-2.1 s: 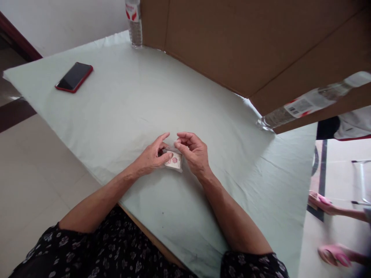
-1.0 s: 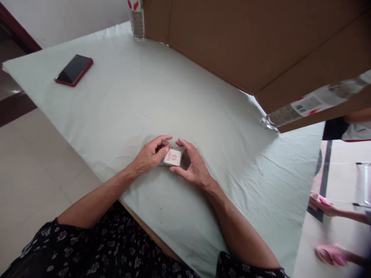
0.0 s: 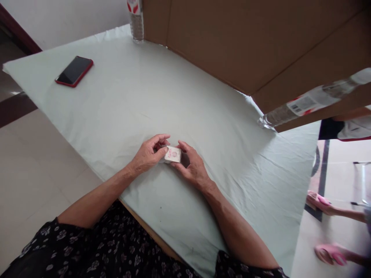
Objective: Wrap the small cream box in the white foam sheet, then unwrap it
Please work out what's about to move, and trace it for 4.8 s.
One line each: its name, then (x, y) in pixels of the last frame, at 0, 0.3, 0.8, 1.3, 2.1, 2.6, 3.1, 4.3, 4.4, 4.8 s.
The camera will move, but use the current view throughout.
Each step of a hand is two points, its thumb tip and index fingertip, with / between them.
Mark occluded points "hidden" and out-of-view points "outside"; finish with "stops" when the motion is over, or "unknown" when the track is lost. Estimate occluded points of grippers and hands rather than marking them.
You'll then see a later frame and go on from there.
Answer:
small cream box with red logo: (173, 154) (172, 155) (172, 155) (172, 155) (172, 155) (170, 153) (171, 153) (172, 165) (174, 163) (171, 154)
white foam wrapping sheet: (172, 154) (172, 155) (170, 155) (170, 155) (170, 155) (168, 153) (169, 153) (177, 148) stops
left hand: (168, 149)/(170, 137) (168, 150)/(171, 137) (162, 144)/(164, 132) (155, 142)/(163, 130) (143, 164)/(140, 146) (167, 163)/(170, 133) (168, 163)/(173, 134) (172, 151)/(174, 141) (170, 148)/(174, 139) (167, 148)/(171, 136)
right hand: (173, 163)/(177, 141) (171, 162)/(175, 142) (170, 168)/(181, 139) (174, 166)/(181, 140) (189, 153)/(185, 152) (176, 158)/(174, 156) (177, 150)/(175, 153) (190, 106)/(189, 113) (196, 107)/(193, 112) (186, 140)/(188, 125)

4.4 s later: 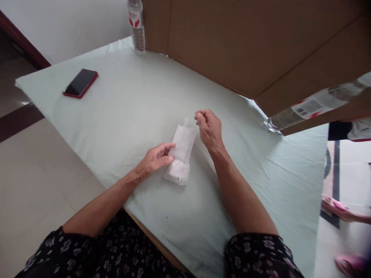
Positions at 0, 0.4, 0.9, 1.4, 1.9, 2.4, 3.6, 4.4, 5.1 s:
small cream box with red logo: (179, 171) (175, 162) (175, 162) (175, 162) (175, 162) (175, 162) (219, 157) (226, 163) (226, 163)
white foam wrapping sheet: (181, 154) (181, 154) (179, 149) (183, 151) (181, 150) (176, 149) (176, 160) (173, 153) (175, 153)
left hand: (175, 156)/(177, 146) (171, 156)/(175, 143) (171, 155)/(174, 140) (168, 151)/(167, 138) (158, 146)/(157, 150) (162, 152)/(169, 144) (169, 183)/(168, 151) (158, 180)/(159, 151) (166, 166)/(169, 163)
right hand: (199, 114)/(197, 119) (190, 147)/(192, 132) (177, 149)/(191, 128) (205, 145)/(203, 134) (192, 146)/(185, 146) (191, 146)/(186, 151) (216, 162)/(221, 148) (175, 172)/(176, 154) (175, 172)/(178, 154)

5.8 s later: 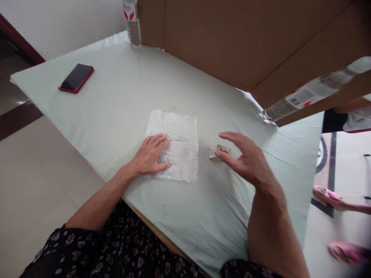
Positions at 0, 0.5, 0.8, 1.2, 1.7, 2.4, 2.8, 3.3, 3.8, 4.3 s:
small cream box with red logo: (220, 152) (217, 147) (180, 145) (173, 146) stops
left hand: (168, 163)/(171, 141) (164, 154)/(165, 137) (161, 152)/(165, 137) (157, 151)/(165, 137) stops
right hand: (215, 152)/(216, 137) (214, 152)/(217, 143) (184, 152)/(183, 143) (174, 152)/(173, 143) (176, 152)/(171, 140) (176, 155)/(173, 136) (177, 155)/(174, 136) (176, 154)/(172, 137) stops

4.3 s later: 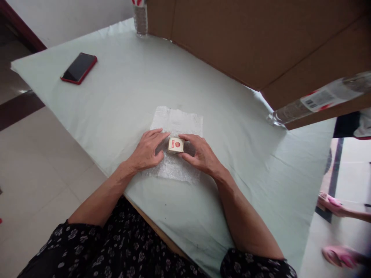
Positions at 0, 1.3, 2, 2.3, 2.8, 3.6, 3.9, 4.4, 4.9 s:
small cream box with red logo: (176, 145) (176, 146) (178, 148) (179, 155) (179, 156) hidden hidden hidden hidden
white foam wrapping sheet: (176, 144) (177, 137) (179, 132) (181, 140) (181, 140) (180, 139) (179, 139) (181, 138) (183, 136)
left hand: (159, 150)/(171, 135) (164, 166)/(167, 162) (177, 146)/(173, 150) (179, 152)/(174, 156) (180, 153)/(175, 156) (156, 148)/(158, 139) (150, 151)/(146, 140) (163, 149)/(159, 150) (166, 148)/(162, 148)
right hand: (181, 153)/(177, 137) (188, 165)/(183, 165) (186, 145)/(187, 149) (186, 152)/(188, 155) (187, 152)/(189, 155) (173, 160)/(170, 154) (172, 157)/(170, 154) (171, 158)/(171, 156) (171, 161)/(170, 148)

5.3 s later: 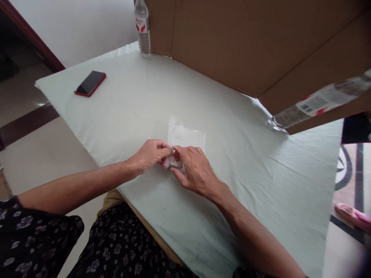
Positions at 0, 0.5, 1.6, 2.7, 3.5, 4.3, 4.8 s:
white foam wrapping sheet: (185, 141) (188, 151) (187, 152) (184, 147) (175, 144) stops
left hand: (171, 152)/(171, 153) (173, 158)/(176, 158) (173, 160)/(179, 158) (174, 162)/(176, 160) (174, 165)/(178, 145) (175, 161)/(181, 156) (176, 161)/(183, 156)
right hand: (174, 167)/(171, 151) (209, 161)/(211, 154) (197, 166)/(208, 154) (187, 158)/(199, 139) (182, 166)/(179, 144) (184, 149)/(177, 141) (186, 137)/(188, 134)

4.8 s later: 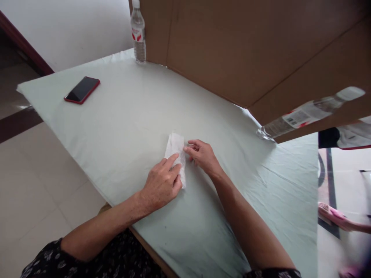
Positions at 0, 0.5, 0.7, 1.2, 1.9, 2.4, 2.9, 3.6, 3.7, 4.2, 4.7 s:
white foam wrapping sheet: (176, 156) (177, 155) (179, 160) (178, 181) (177, 170) (174, 165) stops
left hand: (175, 174)/(182, 168) (175, 173)/(182, 169) (174, 173)/(176, 164) (176, 176)/(174, 170) (175, 168)/(171, 169) (174, 169)/(167, 147) (173, 166)/(172, 160) stops
right hand: (184, 147)/(185, 143) (177, 144)/(180, 148) (181, 150)/(183, 154) (183, 181)/(176, 179) (180, 168)/(175, 163) (178, 162)/(181, 149) (178, 167)/(178, 152) (180, 146)/(176, 146) (180, 146)/(177, 148) (178, 148)/(174, 146) (177, 148)/(171, 143)

